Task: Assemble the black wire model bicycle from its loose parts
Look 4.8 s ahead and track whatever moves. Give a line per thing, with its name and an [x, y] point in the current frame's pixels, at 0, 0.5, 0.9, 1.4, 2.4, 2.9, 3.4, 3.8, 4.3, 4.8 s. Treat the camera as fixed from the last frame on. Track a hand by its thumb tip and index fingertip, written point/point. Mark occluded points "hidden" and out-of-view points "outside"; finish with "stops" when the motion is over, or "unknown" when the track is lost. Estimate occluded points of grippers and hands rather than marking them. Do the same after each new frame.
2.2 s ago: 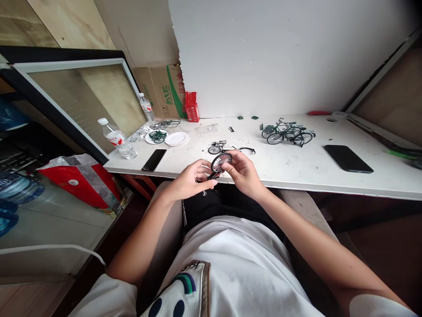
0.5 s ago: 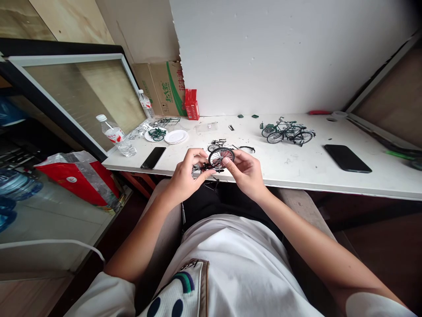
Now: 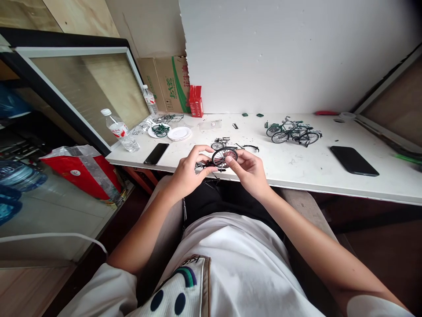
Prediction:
black model bicycle front wheel with fork and handlebars: [221, 159] [222, 158] [221, 160] [220, 162] [217, 164] [217, 166] [221, 165] [219, 164] [221, 168] [228, 147]
left hand: [216, 169]/[212, 153] [214, 165]/[217, 163] [212, 162]/[215, 164] [212, 162]/[214, 165] [214, 165]/[210, 153] [214, 166]/[217, 161] [216, 169]/[222, 161] [220, 167]/[220, 158] [222, 171]/[223, 163] [227, 151]/[230, 145]
right hand: [227, 159]/[225, 159] [229, 158]/[228, 159] [228, 161]/[227, 160] [227, 163]/[221, 163] [226, 164]/[220, 161] [220, 174]/[221, 160] [226, 170]/[239, 152] [226, 166]/[228, 167] [231, 166]/[230, 174] [236, 148]/[235, 153]

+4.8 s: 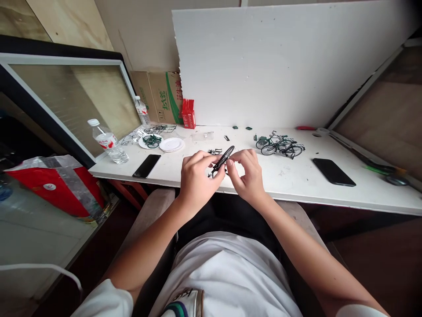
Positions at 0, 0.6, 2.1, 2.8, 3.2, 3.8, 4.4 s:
left hand: [221, 164]/[224, 159] [216, 162]/[218, 156] [218, 163]/[217, 161] [219, 167]/[218, 165] [218, 168]/[219, 166] [221, 170]/[218, 168] [221, 169]/[217, 163]

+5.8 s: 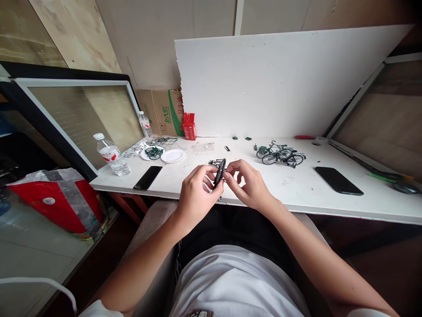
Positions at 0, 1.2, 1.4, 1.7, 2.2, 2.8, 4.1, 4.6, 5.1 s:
left hand: [222, 181]/[218, 172] [222, 180]/[218, 175] [222, 180]/[218, 175] [219, 181]/[220, 176] [218, 181]/[220, 175] [218, 179]/[219, 175] [221, 181]/[218, 184] [220, 180]/[221, 174] [221, 180]/[222, 176]
right hand: [226, 176]/[227, 174] [226, 176]/[228, 175] [227, 176]/[228, 175] [231, 173]/[230, 178] [225, 177]/[227, 178] [226, 177]/[229, 174] [227, 171]/[234, 184] [226, 173]/[228, 177] [229, 169]/[230, 179]

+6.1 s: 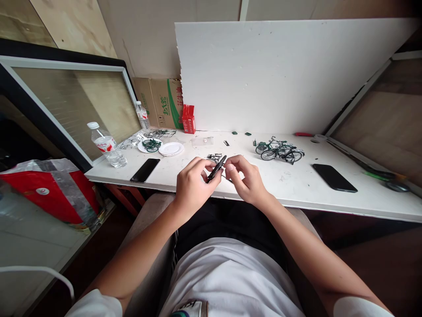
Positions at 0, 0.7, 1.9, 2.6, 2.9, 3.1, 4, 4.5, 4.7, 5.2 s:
black model bicycle front wheel with fork and handlebars: [217, 168] [222, 165] [230, 167] [228, 167] [228, 167] [228, 167] [229, 168] [221, 161] [223, 163] [225, 166]
left hand: [218, 170]/[216, 170] [224, 176]/[225, 170] [233, 181]/[229, 167] [231, 179]/[227, 166] [231, 180]/[227, 166] [232, 180]/[227, 167] [232, 181]/[228, 168] [225, 173]/[221, 161] [227, 175]/[223, 163] [228, 178]/[225, 167]
right hand: [227, 168]/[225, 170] [228, 164]/[229, 165] [240, 156]/[237, 174] [232, 166]/[233, 171] [233, 164]/[235, 174] [234, 163]/[237, 180] [233, 158]/[233, 175] [226, 165]/[227, 164] [228, 165]/[229, 164] [231, 164]/[232, 172]

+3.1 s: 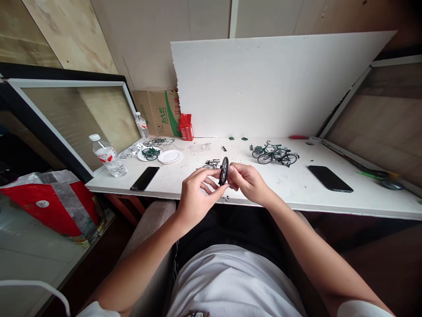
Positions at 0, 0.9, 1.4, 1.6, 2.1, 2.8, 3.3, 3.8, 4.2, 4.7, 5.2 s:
black model bicycle front wheel with fork and handlebars: [224, 173] [224, 173] [217, 168] [219, 169] [221, 171] [221, 170] [225, 172] [219, 170] [221, 171] [220, 168] [222, 172]
left hand: [227, 185]/[223, 173] [228, 186]/[223, 174] [221, 178]/[217, 167] [222, 180]/[219, 169] [224, 183]/[220, 172] [223, 182]/[221, 169] [225, 185]/[224, 171] [222, 181]/[221, 169] [223, 183]/[222, 170] [221, 180]/[220, 169] [223, 184]/[222, 171]
right hand: [228, 168]/[233, 185] [227, 164]/[229, 180] [221, 171]/[223, 169] [223, 171]/[224, 170] [226, 169]/[227, 177] [226, 170]/[227, 176] [229, 166]/[229, 179] [224, 171]/[224, 175] [227, 167]/[229, 181] [226, 167]/[226, 177] [228, 165]/[230, 182]

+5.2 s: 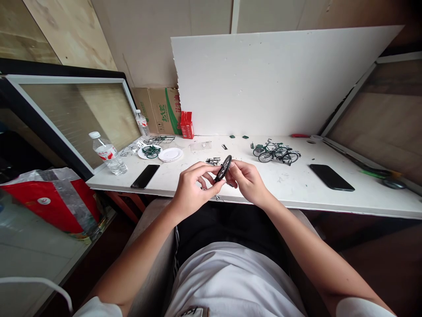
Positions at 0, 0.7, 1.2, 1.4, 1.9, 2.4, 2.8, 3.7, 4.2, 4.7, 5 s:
black model bicycle front wheel with fork and handlebars: [223, 170] [222, 168] [221, 169] [222, 169] [220, 167] [220, 167] [220, 164] [205, 162] [197, 162] [187, 163] [185, 164]
left hand: [223, 182]/[223, 169] [223, 181]/[221, 168] [222, 179]/[222, 167] [222, 180]/[222, 167] [218, 176]/[219, 167] [218, 174]/[219, 174] [209, 168]/[211, 162] [211, 163]/[211, 163] [202, 164]/[201, 164] [190, 170]/[188, 162] [189, 170]/[187, 162]
right hand: [229, 163]/[231, 180] [227, 164]/[228, 181] [229, 164]/[228, 181] [228, 164]/[226, 181] [223, 169]/[228, 174] [222, 169]/[223, 162] [223, 167]/[227, 161] [222, 171]/[217, 167] [235, 172]/[229, 168] stops

